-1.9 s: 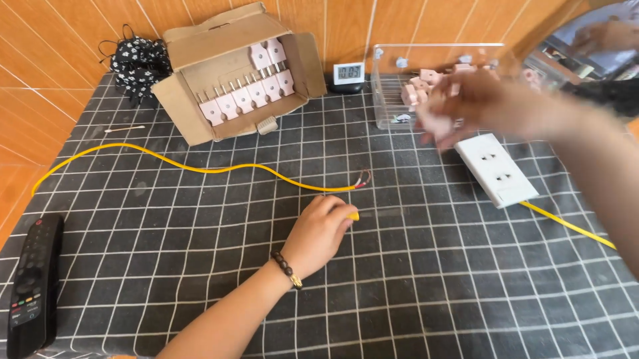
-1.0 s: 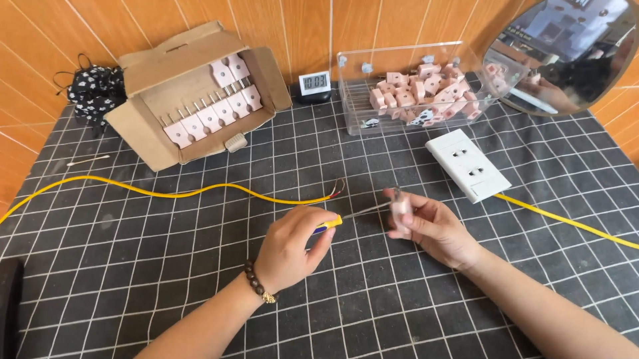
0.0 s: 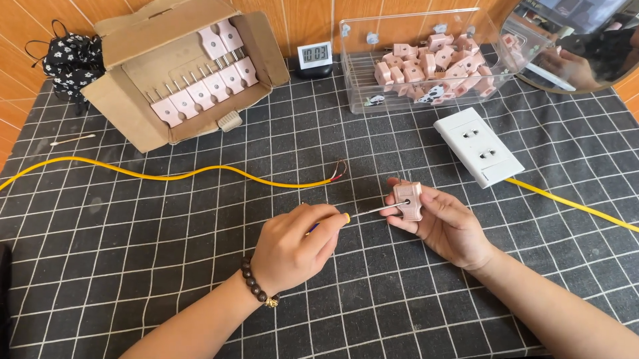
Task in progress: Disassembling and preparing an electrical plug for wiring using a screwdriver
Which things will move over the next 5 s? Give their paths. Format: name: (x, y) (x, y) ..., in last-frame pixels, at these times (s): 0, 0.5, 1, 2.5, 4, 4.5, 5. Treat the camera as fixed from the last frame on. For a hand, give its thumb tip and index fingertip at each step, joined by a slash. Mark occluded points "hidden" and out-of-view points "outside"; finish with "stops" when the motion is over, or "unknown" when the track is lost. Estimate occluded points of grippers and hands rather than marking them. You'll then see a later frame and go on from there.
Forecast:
yellow and blue screwdriver: (347, 217) (349, 219) (340, 203) (350, 213) (334, 201) stops
pink plug housing half: (407, 202) (410, 199) (401, 194) (399, 196) (394, 191) stops
pink plug housing half: hidden (418, 198) (409, 193) (408, 193) (402, 189) stops
left hand: (334, 224)/(347, 222) (342, 224)/(354, 211) (331, 210)/(343, 192) (343, 227)/(352, 210) (327, 203)/(331, 188) (332, 211)/(336, 185) (328, 203)/(334, 179)
right hand: (424, 194)/(391, 182) (412, 202)/(400, 178) (403, 195)/(394, 171) (409, 197)/(390, 175) (393, 202)/(390, 171) stops

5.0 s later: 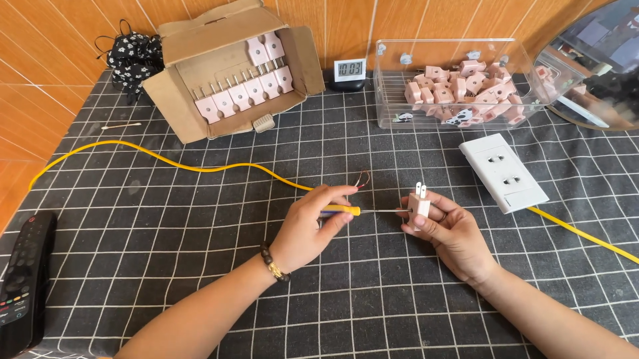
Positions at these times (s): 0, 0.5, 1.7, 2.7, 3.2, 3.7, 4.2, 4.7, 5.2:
pink plug housing half: (416, 209) (419, 210) (421, 213) (419, 216) (419, 216) (431, 217) (431, 214) (429, 212) (420, 217)
left hand: (347, 214)/(355, 191) (345, 208)/(353, 209) (350, 215)/(356, 209) (349, 214)/(357, 210) (343, 210)/(350, 213) (352, 215)/(358, 208) (352, 218)/(360, 211) (348, 214)/(356, 206) (346, 209)/(354, 197)

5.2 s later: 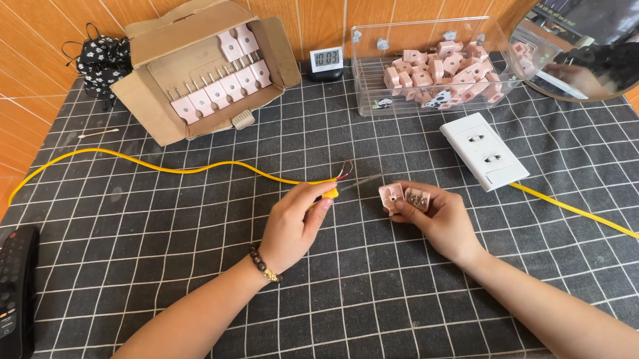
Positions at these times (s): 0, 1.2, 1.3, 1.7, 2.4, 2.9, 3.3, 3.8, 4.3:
yellow and blue screwdriver: (333, 192) (346, 207) (346, 207) (346, 208) (345, 209) (344, 207) (344, 206) (341, 198) (339, 199)
pink plug housing half: (390, 196) (416, 162) stops
pink plug housing half: (417, 198) (444, 168) (446, 164) (439, 172) (438, 158) stops
metal plug prong: hidden (383, 235) (383, 235) (383, 235) (383, 235) (383, 235) (380, 233) (409, 210) (401, 213)
left hand: (330, 198)/(337, 185) (338, 216)/(348, 202) (338, 216)/(348, 202) (339, 217)/(349, 203) (338, 216)/(348, 201) (338, 216)/(348, 200) (338, 215)/(346, 199) (333, 207)/(344, 189) (329, 210)/(342, 193)
right hand: (397, 205)/(396, 184) (443, 165)/(456, 144) (446, 163)/(459, 145) (439, 170)/(447, 164) (449, 180)/(437, 173) (429, 189)/(416, 183) (389, 238)/(386, 231) (406, 217)/(405, 209) (405, 211)/(399, 204)

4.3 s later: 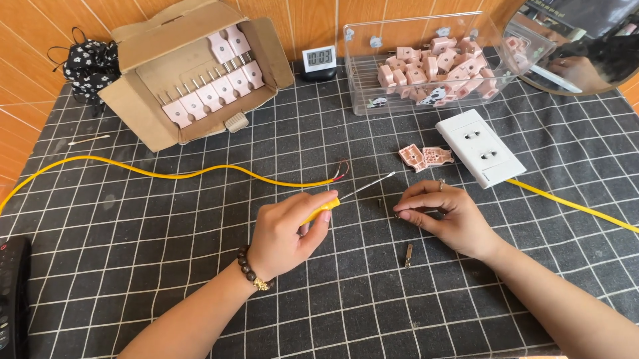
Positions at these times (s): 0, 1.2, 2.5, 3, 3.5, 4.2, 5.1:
yellow and blue screwdriver: (334, 202) (354, 214) (362, 217) (359, 220) (363, 211) (355, 212) (357, 212)
metal plug prong: (398, 214) (419, 186) (408, 201) (403, 203) (408, 199) (413, 192) (411, 192)
yellow cable with stripped ends: (160, 176) (160, 176) (160, 176) (160, 176) (160, 176) (160, 176) (177, 201)
left hand: (325, 214)/(338, 196) (336, 215)/(345, 209) (335, 207)/(345, 203) (329, 209)/(336, 206) (339, 215)/(343, 202) (337, 214)/(344, 201) (323, 211)/(345, 202)
right hand: (403, 212)/(396, 205) (421, 187)/(412, 181) (409, 202)/(403, 196) (402, 204)/(395, 199) (407, 201)/(400, 196) (414, 192)/(407, 187) (409, 195)/(404, 189)

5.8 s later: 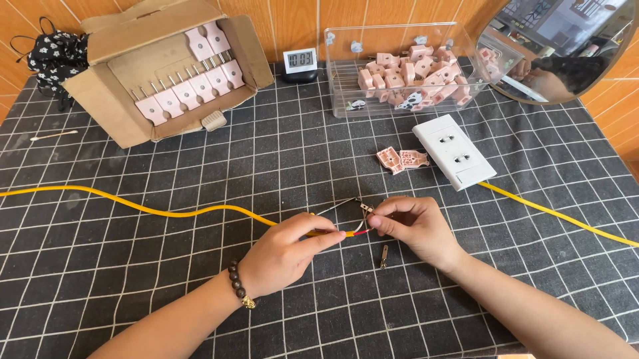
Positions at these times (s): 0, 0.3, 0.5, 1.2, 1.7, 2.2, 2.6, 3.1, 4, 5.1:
left hand: (320, 239)/(342, 237) (316, 233)/(338, 227) (316, 230)/(335, 220) (314, 224)/(332, 217) (314, 230)/(335, 224) (317, 237)/(338, 235) (315, 233)/(336, 227) (319, 234)/(338, 229) (318, 229)/(335, 219) (319, 242)/(339, 239)
right hand: (372, 219)/(370, 222) (376, 217)/(372, 223) (379, 214)/(372, 224) (377, 229)/(372, 233) (383, 222)/(372, 234) (381, 213)/(369, 231) (378, 231)/(367, 227) (372, 233)/(370, 224) (370, 214)/(370, 200) (376, 217)/(372, 213)

